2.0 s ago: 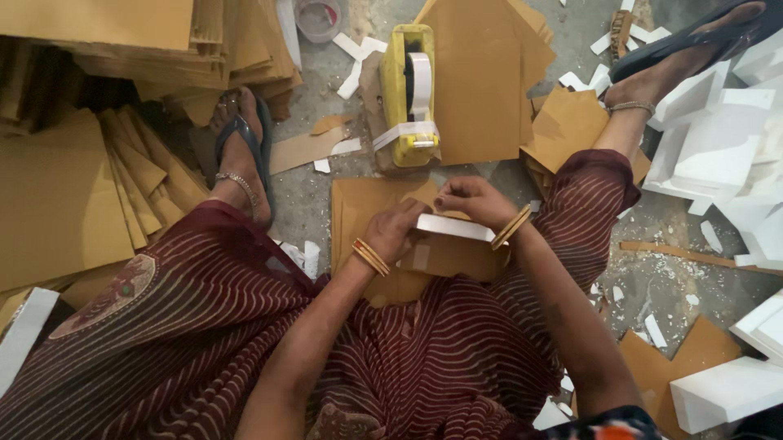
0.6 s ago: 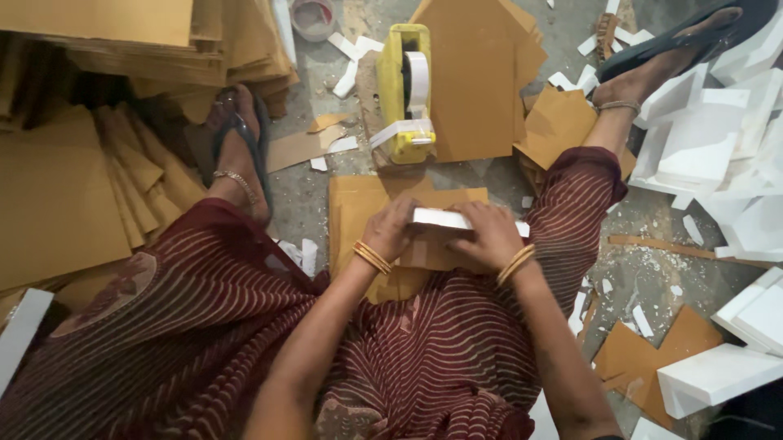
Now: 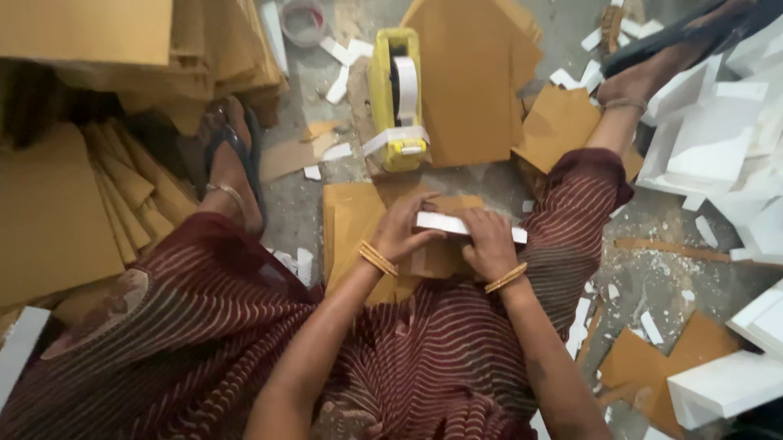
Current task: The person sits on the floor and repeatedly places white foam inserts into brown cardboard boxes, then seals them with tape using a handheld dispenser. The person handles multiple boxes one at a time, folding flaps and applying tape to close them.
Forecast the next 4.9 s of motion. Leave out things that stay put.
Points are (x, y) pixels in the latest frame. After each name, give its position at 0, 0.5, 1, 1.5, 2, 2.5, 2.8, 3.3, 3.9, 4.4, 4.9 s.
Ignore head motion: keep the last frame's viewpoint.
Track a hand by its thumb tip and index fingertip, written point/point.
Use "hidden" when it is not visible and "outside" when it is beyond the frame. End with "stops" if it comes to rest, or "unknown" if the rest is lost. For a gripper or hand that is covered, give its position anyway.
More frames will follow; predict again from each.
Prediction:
foam insert wrapped in brown cardboard: (450, 244) (459, 242) (319, 75) hidden hidden hidden hidden hidden hidden hidden hidden
white L-shaped foam insert: hidden (700, 162) (700, 162) (700, 162) (700, 162) (707, 231) outside (756, 307) (688, 304) (430, 265) (640, 294)
white L-shaped foam insert: (713, 141) (713, 141) (713, 141) (713, 141) (713, 141) (719, 180) (758, 319) (633, 294) (671, 288) stops
flat brown cardboard sheet: hidden hidden (463, 234) (463, 234) (463, 234) (458, 228) (459, 239) (438, 225) (425, 221) (414, 207) (414, 250)
left hand: (440, 238)/(438, 193) (427, 236)/(419, 192) (404, 205)/(393, 193) (408, 227)/(401, 196) (406, 241)/(409, 195) (406, 234)/(411, 195) (406, 238)/(409, 194) (382, 216)/(371, 187) (376, 207)/(377, 173) (373, 213)/(381, 178) (427, 274)/(414, 230)
right hand: (469, 241)/(458, 214) (497, 234)/(492, 202) (491, 151)/(496, 129) (576, 149)/(582, 131) (736, 186)/(711, 203) (712, 265)/(731, 267) (779, 384)/outside (651, 288)/(685, 261) (709, 309)/(739, 294) (455, 246)/(434, 235) (686, 311)/(720, 300)

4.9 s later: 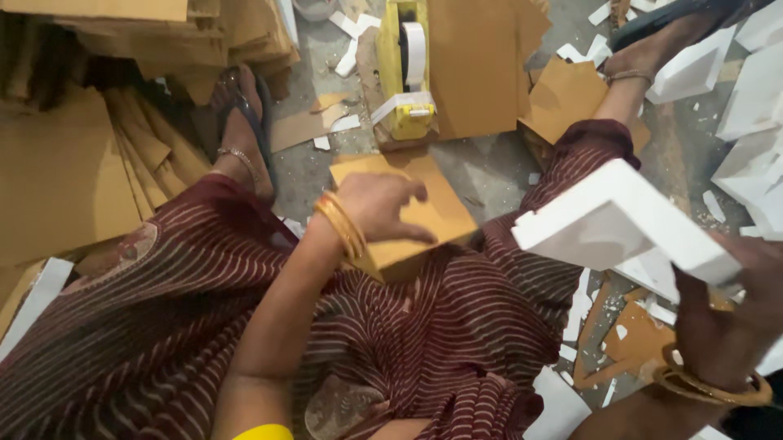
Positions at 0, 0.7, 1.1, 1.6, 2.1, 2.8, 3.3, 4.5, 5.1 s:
white L-shaped foam insert: (624, 222) (402, 246) (405, 243) (409, 208) (410, 192) (406, 194) (408, 189) (405, 187) (390, 162)
flat brown cardboard sheet: (410, 210) (399, 189) (398, 178) hidden hidden hidden hidden hidden hidden
creased brown cardboard piece: (563, 100) (563, 100) (563, 100) (563, 100) (563, 100) (563, 100) (563, 100) (538, 72) (405, 214)
left hand: (423, 237)/(411, 197) (353, 188)/(354, 162) (414, 233)/(404, 196) (387, 186)/(386, 162) (393, 185)/(398, 142) (399, 187)/(387, 158) (399, 189)/(387, 158) (398, 188)/(387, 156) (382, 169)/(378, 160)
right hand: (677, 266)/(710, 252) (427, 226)/(407, 214) (430, 220)/(418, 194) (428, 188)/(459, 148) (426, 196)/(453, 150) (429, 190)/(439, 165) (514, 125)/(528, 106) (523, 125)/(525, 93) (418, 231)/(407, 211)

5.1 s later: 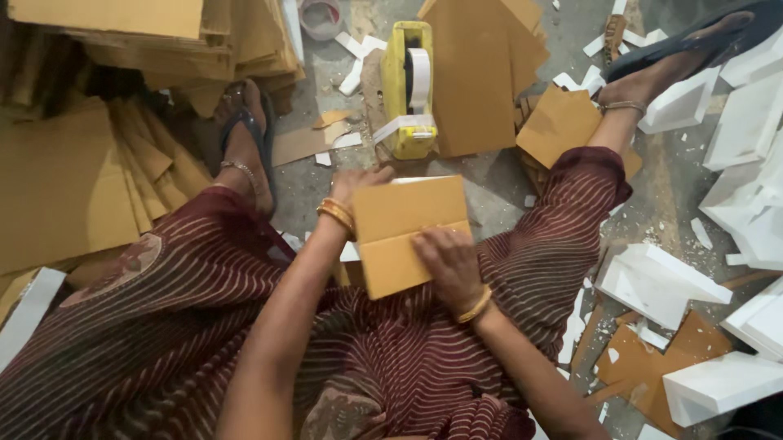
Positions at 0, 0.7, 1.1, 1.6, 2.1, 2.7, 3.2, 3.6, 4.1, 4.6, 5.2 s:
white L-shaped foam insert: (398, 182) (399, 201) (402, 203) (401, 199) (391, 198) (389, 198) (389, 197) stops
creased brown cardboard piece: (412, 235) (400, 226) (406, 229) (399, 224) (397, 222) (400, 218) stops
left hand: (388, 188)/(384, 179) (388, 202)/(385, 181) (391, 210)/(387, 181) (394, 203)/(389, 184) (384, 193)/(384, 176) (382, 194)/(384, 176) (382, 195)/(382, 177) (383, 195)/(383, 175) (383, 192)/(384, 175) stops
right hand: (423, 250)/(413, 231) (414, 259)/(400, 223) (432, 207)/(468, 165) (420, 209)/(454, 165) (414, 210)/(433, 178) (435, 116)/(429, 122) (449, 194)/(442, 185) (434, 108)/(439, 120) (454, 91)/(454, 97) (441, 116)/(440, 120) (447, 128)/(448, 131)

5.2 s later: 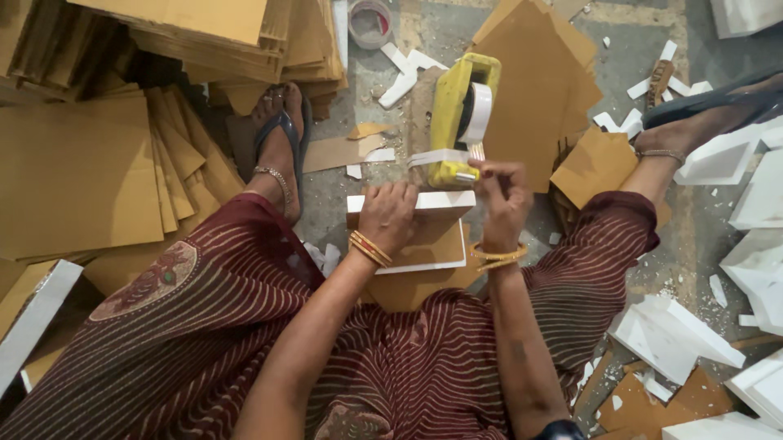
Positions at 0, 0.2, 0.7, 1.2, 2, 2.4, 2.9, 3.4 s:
white L-shaped foam insert: (415, 218) (414, 218) (414, 215) (416, 219) (416, 220) (418, 219) (417, 218) (433, 214)
creased brown cardboard piece: (425, 241) (425, 239) (426, 237) (426, 240) (426, 241) (431, 240) (431, 242) (442, 241)
white tape roll with black core: (475, 114) (475, 112) (476, 108) (477, 108) (476, 108) (496, 135) (528, 178) (531, 290)
left hand: (407, 213)/(411, 194) (409, 208)/(411, 194) (409, 206)/(410, 195) (412, 214)/(412, 197) (409, 208)/(413, 198) (415, 209)/(414, 200) (413, 215)/(415, 183) (430, 215)/(439, 184)
right hand: (487, 167)/(488, 170) (495, 155)/(495, 159) (552, 101)/(560, 105) (508, 127)/(514, 117) (524, 60)/(516, 66) unknown

